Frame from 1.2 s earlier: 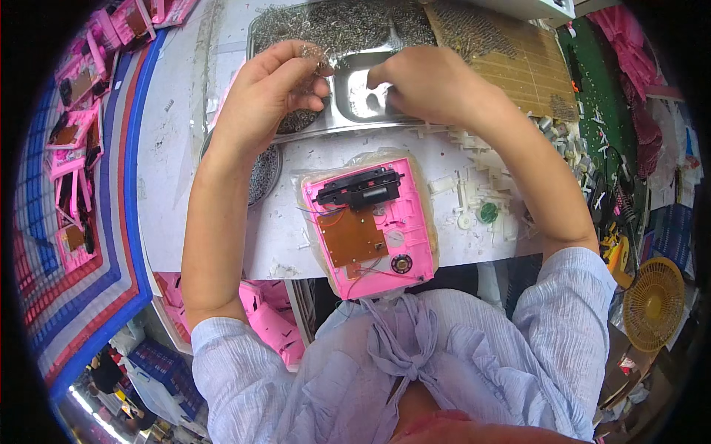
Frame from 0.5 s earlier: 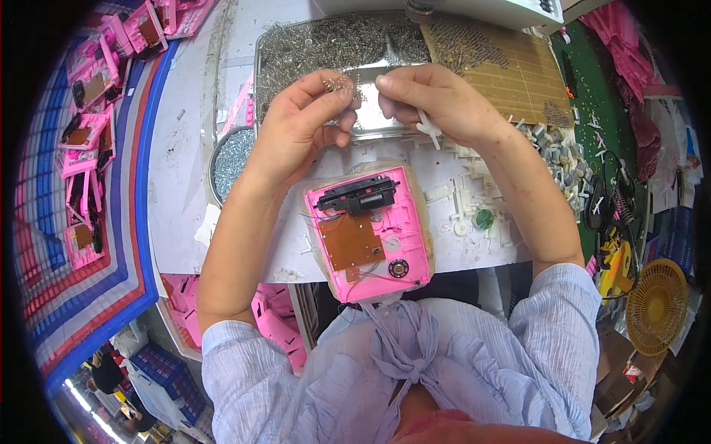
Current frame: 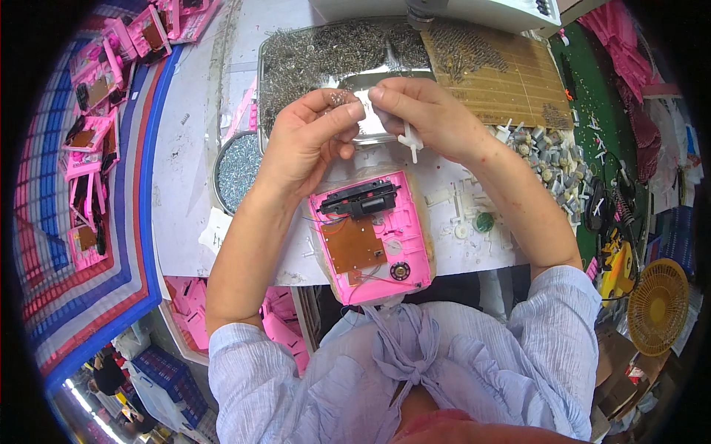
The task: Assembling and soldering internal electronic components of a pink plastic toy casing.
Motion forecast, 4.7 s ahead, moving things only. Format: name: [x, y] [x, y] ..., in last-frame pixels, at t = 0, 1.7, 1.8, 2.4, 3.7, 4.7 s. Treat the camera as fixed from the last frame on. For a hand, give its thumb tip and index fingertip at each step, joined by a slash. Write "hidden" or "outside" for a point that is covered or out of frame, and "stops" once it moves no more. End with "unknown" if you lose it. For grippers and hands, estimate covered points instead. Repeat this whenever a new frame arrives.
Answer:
tangled clump of small metal springs: [343, 101] [355, 102] [355, 102] [349, 132] [364, 149] [342, 134]
white cross-shaped plastic piece: [411, 142] [412, 155] [411, 155] [434, 140] hidden [403, 154]
left hand: [350, 106]/[357, 106] [363, 111]/[368, 113] [361, 108]/[368, 110] [370, 136]/[366, 134] [358, 139]/[367, 153] [361, 129]/[364, 125]
right hand: [369, 93]/[383, 122] [370, 102]/[380, 129] [369, 103]/[380, 126] [371, 103]/[396, 125] [377, 128]/[391, 146] [366, 114]/[384, 129]

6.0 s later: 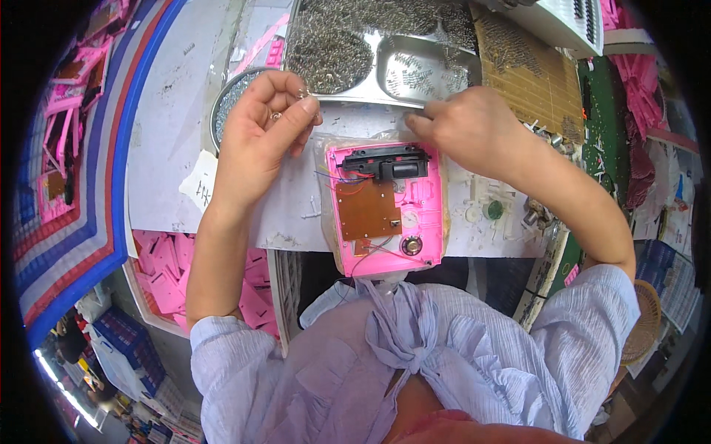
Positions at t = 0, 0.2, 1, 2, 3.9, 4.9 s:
tangled clump of small metal springs: [291, 104] [305, 109] [348, 83] [396, 107] [425, 119] [423, 104]
left hand: [314, 100]/[310, 91] [329, 106]/[322, 94] [373, 81]/[368, 74] [416, 122]/[414, 104] [426, 123]/[408, 124] [430, 106]/[405, 109]
right hand: [432, 131]/[416, 120] [409, 121]/[399, 111] [428, 63]/[424, 48] [468, 138]/[480, 137] [430, 102]/[437, 130] [439, 111]/[440, 108]

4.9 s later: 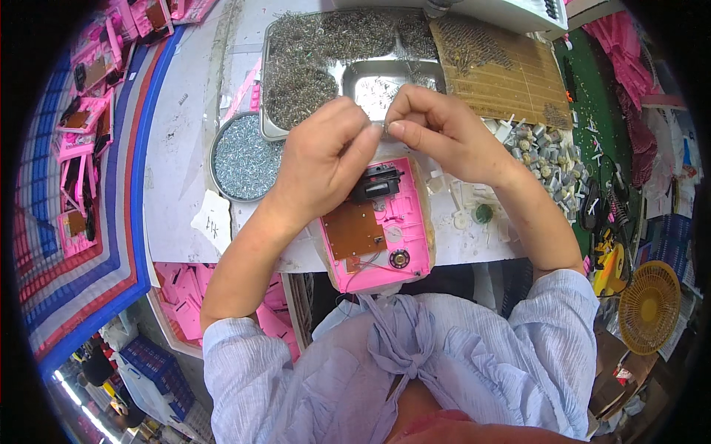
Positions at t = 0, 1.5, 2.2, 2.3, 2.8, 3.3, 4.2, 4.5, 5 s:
tangled clump of small metal springs: [378, 127] hidden hidden [388, 138] [372, 142] [368, 128] [357, 128] [358, 125] [366, 116]
left hand: [381, 128]/[362, 135] [384, 84]/[378, 101] [376, 106]/[394, 115] [378, 129]/[389, 134] [366, 127]/[375, 149] [384, 122]/[379, 139] [361, 109]/[361, 136] [383, 124]/[378, 136] [366, 97]/[371, 115]
right hand: [393, 130]/[397, 127] [414, 94]/[412, 80] [386, 133]/[380, 128] [397, 124]/[389, 120] [395, 117]/[397, 118] [398, 116]/[400, 112] [394, 121]/[393, 109] [395, 111]/[416, 124] [391, 91]/[394, 85]

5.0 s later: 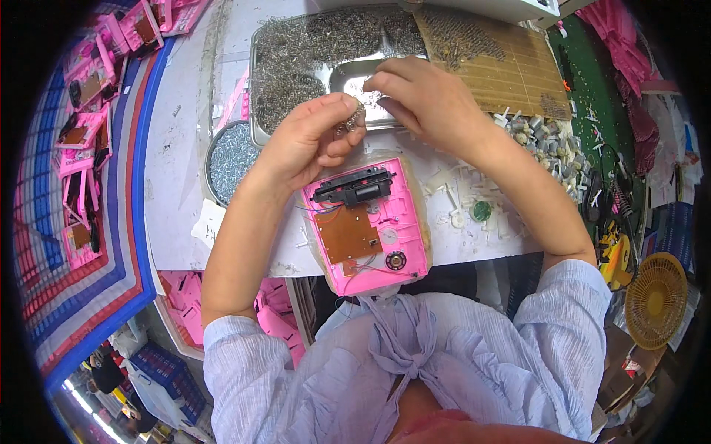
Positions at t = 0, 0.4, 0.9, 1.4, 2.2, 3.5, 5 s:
tangled clump of small metal springs: [352, 119] [361, 117] [356, 126] [352, 102] [378, 96] [370, 111] [333, 123]
left hand: [351, 99]/[357, 117] [352, 103]/[362, 115] [360, 106]/[373, 111] [369, 97]/[373, 106] [372, 99]/[380, 121] [372, 118]/[380, 123] [346, 92]/[355, 82]
right hand: [376, 91]/[380, 85] [369, 105]/[377, 114] [387, 96]/[389, 86] [386, 95]/[390, 88] [387, 74]/[384, 106] [383, 91]/[396, 128] [384, 104]/[380, 97]

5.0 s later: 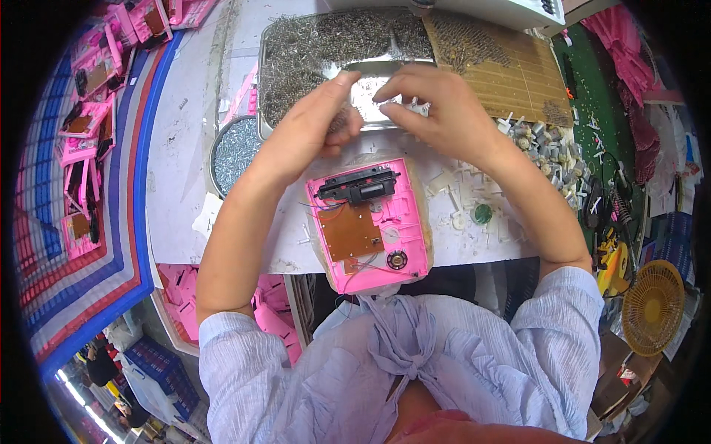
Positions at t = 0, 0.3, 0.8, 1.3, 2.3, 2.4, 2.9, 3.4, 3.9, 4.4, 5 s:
tangled clump of small metal springs: [339, 122] [356, 128] [362, 132] [375, 116] [354, 120] [354, 122] [356, 114] [373, 84] hidden hidden hidden
left hand: [354, 91]/[362, 82] [365, 135]/[365, 86] [355, 120]/[362, 133] [367, 111]/[376, 130] [353, 99]/[361, 124] [355, 100]/[360, 128] [370, 94]/[352, 123] [367, 69]/[362, 103] [356, 68]/[357, 82] [367, 95]/[377, 79] [401, 82]/[404, 70]
right hand: [390, 105]/[386, 98] [360, 115]/[374, 133] [380, 118]/[386, 119] [379, 114]/[382, 122] [369, 111]/[381, 114] [373, 120]/[383, 108] [394, 118]/[392, 109] [372, 79]/[381, 108] [395, 92]/[402, 73] [454, 80]/[459, 70] [473, 88]/[477, 78]

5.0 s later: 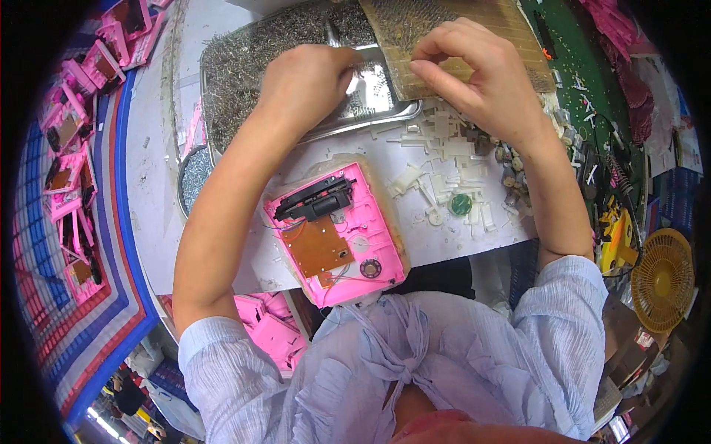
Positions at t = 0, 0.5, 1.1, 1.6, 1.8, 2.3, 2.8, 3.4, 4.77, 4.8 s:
small cluster of metal springs: hidden [329, 67] [316, 92] [321, 87] [318, 99] [322, 106] [317, 104] [316, 84] hidden hidden
left hand: [349, 76]/[352, 61] [338, 76]/[334, 60] [310, 81]/[325, 88] [313, 83]/[328, 93] [310, 90]/[327, 101] [316, 104]/[321, 112] [312, 96]/[319, 95] [318, 95]/[316, 89] [310, 96]/[316, 99] [311, 97]/[316, 100]
right hand: [421, 69]/[425, 57] [392, 64]/[403, 70] [348, 75]/[337, 66] [324, 72]/[337, 82] [330, 87]/[340, 78] [358, 96]/[351, 87] [325, 106]/[331, 101] [316, 68]/[340, 97] [326, 69]/[345, 90] [324, 73]/[345, 95]

